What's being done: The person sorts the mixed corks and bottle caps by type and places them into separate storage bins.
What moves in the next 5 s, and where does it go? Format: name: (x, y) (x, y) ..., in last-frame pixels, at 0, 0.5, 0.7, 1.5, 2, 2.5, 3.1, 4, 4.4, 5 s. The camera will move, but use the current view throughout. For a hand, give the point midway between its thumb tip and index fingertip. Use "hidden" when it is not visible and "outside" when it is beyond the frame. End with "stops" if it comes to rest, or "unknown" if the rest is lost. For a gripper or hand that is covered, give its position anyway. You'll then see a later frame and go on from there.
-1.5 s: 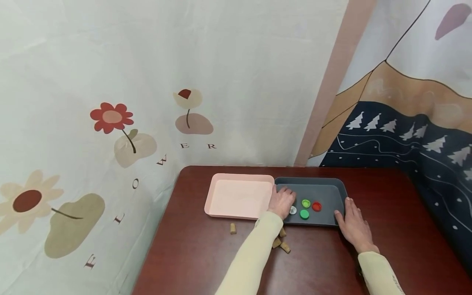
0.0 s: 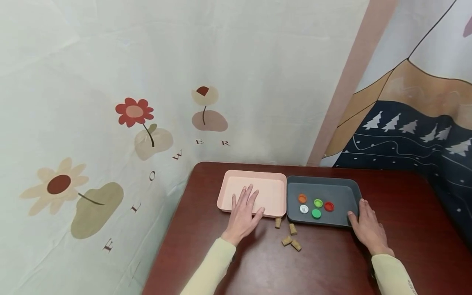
tan cork: (244, 224) (244, 224) (244, 224) (244, 224) (244, 224) (246, 224) (246, 219) (260, 199) (265, 201) (268, 202)
left hand: (254, 200) (235, 210) (231, 211) (230, 225) (240, 226) (239, 227) (240, 220) (254, 199) (258, 201) (245, 196)
right hand: (351, 206) (349, 205) (336, 204) (281, 215) (276, 217) (276, 218) unknown

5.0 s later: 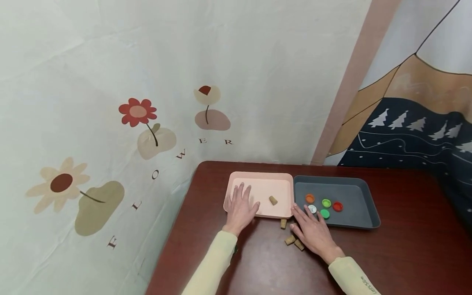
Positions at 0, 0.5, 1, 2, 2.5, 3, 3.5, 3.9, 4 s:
tan cork: (290, 239) (290, 239) (290, 239) (287, 240) (286, 240) (285, 222) (278, 207) (273, 206) (273, 206)
left hand: (248, 195) (230, 199) stops

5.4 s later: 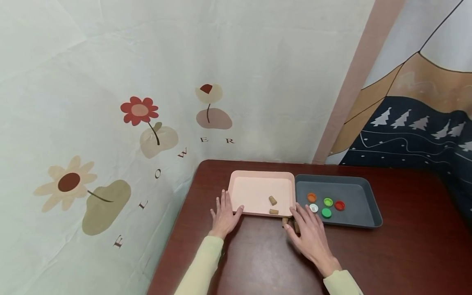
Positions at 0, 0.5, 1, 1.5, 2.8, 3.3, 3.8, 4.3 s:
tan cork: hidden (300, 243) (300, 243) (300, 243) (296, 231) (290, 219) (286, 206) (282, 203)
right hand: (282, 218) (288, 231) (291, 242) (294, 246) (288, 232) (284, 220) (279, 207) (276, 204)

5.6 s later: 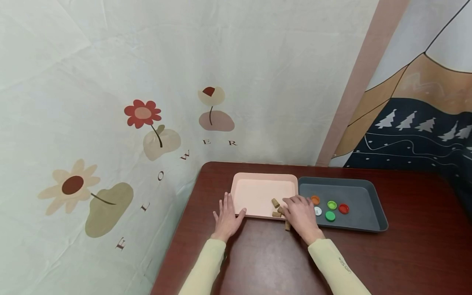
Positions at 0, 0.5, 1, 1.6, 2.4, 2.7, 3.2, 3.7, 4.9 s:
right hand: (277, 205) (290, 206) (304, 212) (307, 221) (290, 238) (289, 237) (290, 237) (293, 239) (292, 224)

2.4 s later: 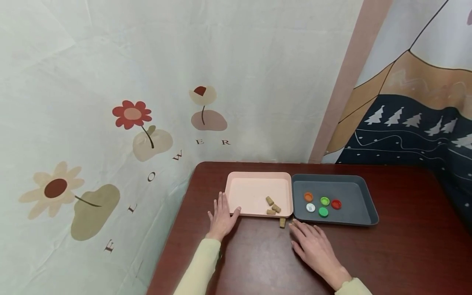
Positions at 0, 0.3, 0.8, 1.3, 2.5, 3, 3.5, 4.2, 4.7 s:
tan cork: hidden hidden hidden (294, 229) (295, 220) (290, 208) (283, 198) (277, 196) hidden
right hand: (285, 235) (284, 234) (285, 234) (287, 236) (286, 221) (282, 209) (274, 199) (269, 196) (270, 198)

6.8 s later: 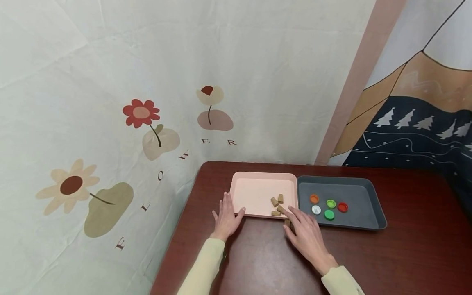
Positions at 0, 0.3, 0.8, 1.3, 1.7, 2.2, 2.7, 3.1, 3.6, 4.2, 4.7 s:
tan cork: (287, 223) (287, 223) hidden hidden hidden (289, 226) (291, 230) (291, 231) (293, 229) (295, 221) (290, 210)
right hand: (278, 220) (279, 225) (277, 233) (278, 235) (280, 233) (282, 232) (283, 233) (285, 232) (286, 230) (288, 222) (283, 211)

